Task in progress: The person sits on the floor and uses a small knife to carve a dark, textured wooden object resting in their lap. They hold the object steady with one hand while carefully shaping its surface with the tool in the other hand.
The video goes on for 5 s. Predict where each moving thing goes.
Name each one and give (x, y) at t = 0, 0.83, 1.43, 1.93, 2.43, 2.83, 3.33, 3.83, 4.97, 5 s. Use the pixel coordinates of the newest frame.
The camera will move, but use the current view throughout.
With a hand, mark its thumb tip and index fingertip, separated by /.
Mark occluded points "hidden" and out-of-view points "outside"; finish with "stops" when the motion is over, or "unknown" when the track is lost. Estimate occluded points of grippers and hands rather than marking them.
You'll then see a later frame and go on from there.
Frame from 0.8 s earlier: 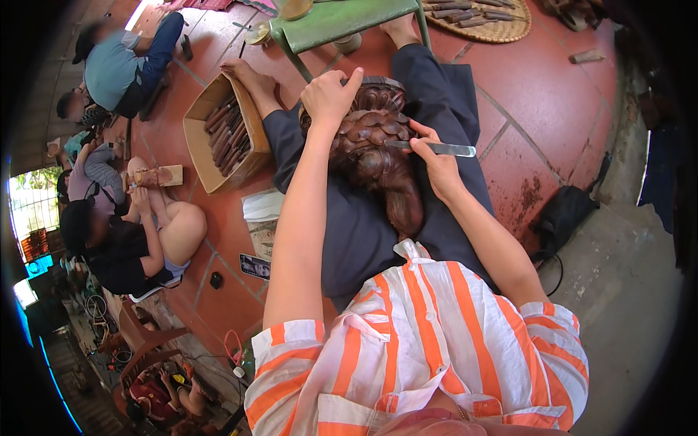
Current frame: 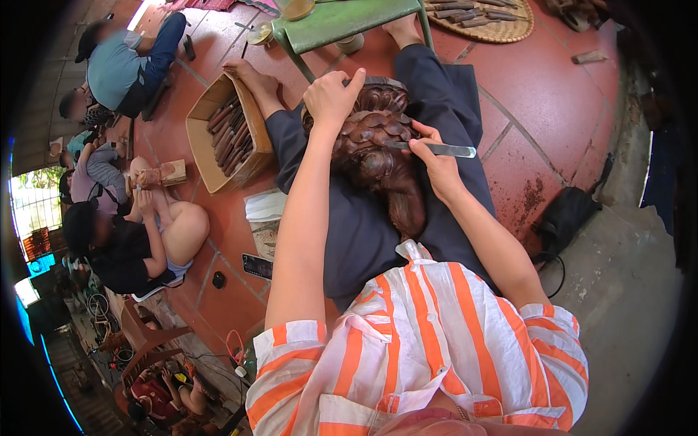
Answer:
flat steel carving knife: (432, 148) (434, 148) (435, 148) (434, 147) (436, 147) (434, 146) (449, 131) (437, 130) (443, 152) (442, 151)
right hand: (414, 142)/(406, 149) (415, 143)/(409, 149) (415, 141)/(408, 148) (413, 141)/(407, 149) (416, 142)/(410, 149) (414, 141)/(408, 146) (433, 131)/(432, 141) (448, 115)/(438, 103) (424, 140)/(426, 149) (425, 139)/(426, 147)

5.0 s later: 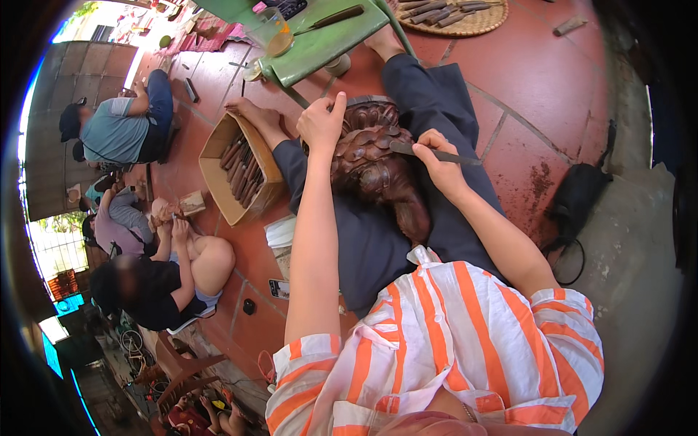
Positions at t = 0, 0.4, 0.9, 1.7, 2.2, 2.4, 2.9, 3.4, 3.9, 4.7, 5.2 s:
flat steel carving knife: (435, 155) (424, 152) (422, 151) (424, 151) (423, 149) (421, 150) (425, 150) (425, 148) (423, 146) (289, 236) (317, 260)
left hand: (342, 94)/(333, 106) (342, 95)/(332, 108) (342, 93)/(332, 105) (343, 94)/(333, 109) (343, 95)/(334, 109) (343, 95)/(335, 109) (344, 96)/(336, 111) (344, 96)/(337, 112) (338, 107)/(331, 99) (260, 231)/(271, 226) (310, 263)/(302, 263)
right hand: (416, 146)/(419, 153) (406, 151)/(399, 156) (403, 148)/(399, 156) (408, 149)/(404, 154) (407, 148)/(403, 151) (404, 148)/(402, 152) (409, 149)/(405, 152) (409, 148)/(407, 152) (431, 135)/(422, 138) (444, 122)/(444, 127) (442, 142)/(438, 117)

